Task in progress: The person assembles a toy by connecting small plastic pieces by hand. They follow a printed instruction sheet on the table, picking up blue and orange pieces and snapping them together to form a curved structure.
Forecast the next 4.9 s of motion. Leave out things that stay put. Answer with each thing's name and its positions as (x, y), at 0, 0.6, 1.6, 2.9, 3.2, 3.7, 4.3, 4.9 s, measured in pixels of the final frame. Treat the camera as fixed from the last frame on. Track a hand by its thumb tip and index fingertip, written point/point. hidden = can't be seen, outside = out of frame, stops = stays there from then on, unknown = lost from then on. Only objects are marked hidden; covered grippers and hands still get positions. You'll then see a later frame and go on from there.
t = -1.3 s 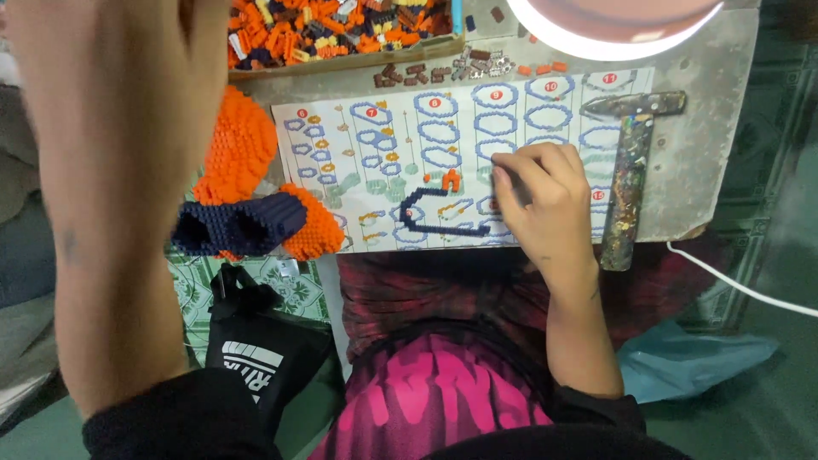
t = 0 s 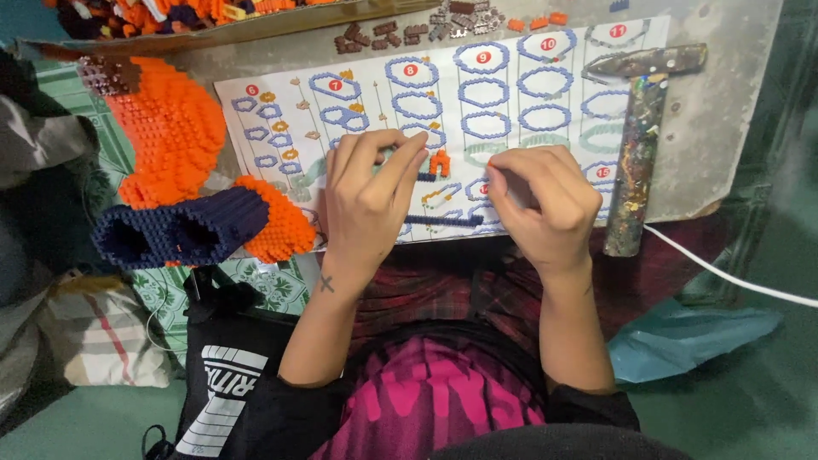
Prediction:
small orange brick cluster: (440, 164) (430, 168) stops
left hand: (426, 148)/(426, 136) (426, 181)/(426, 163) (427, 184)/(423, 162) (426, 189)/(423, 162) stops
right hand: (494, 158)/(489, 160) (484, 158)/(485, 160) (445, 168)/(441, 168) (446, 178)/(438, 168) (444, 185)/(437, 173) (445, 182)/(442, 177) (444, 185)/(438, 180) (449, 194)/(434, 177)

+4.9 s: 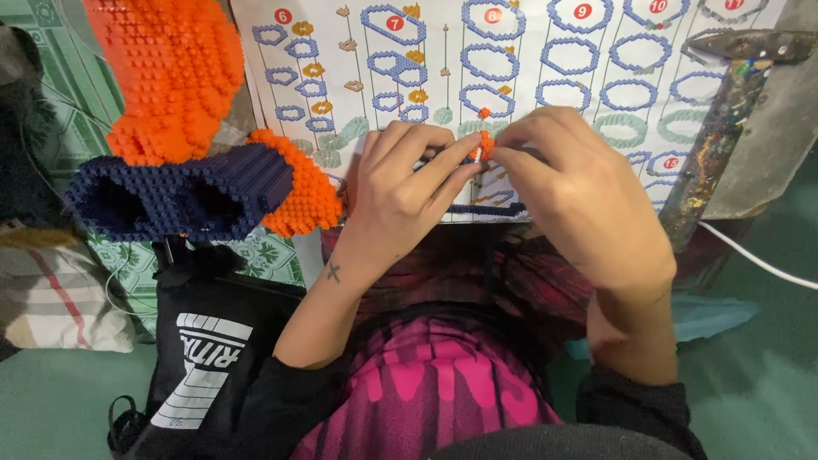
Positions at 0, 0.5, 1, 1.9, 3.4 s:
curved navy brick frame: (468, 208) (468, 208) (499, 117) (488, 122) (488, 122)
small orange brick cluster: (483, 146) (485, 147) (484, 157) (482, 175) (483, 175)
single tiny orange brick: (484, 112) (497, 111) (550, 159) hidden hidden
left hand: (473, 166)/(478, 135) (468, 163)/(474, 150) (489, 177)/(506, 155) (481, 185)/(478, 160) (478, 186)/(478, 162)
right hand: (508, 172)/(495, 151) (523, 125)/(510, 108) (556, 164)/(566, 149) (510, 181)/(506, 176) (507, 184)/(501, 171)

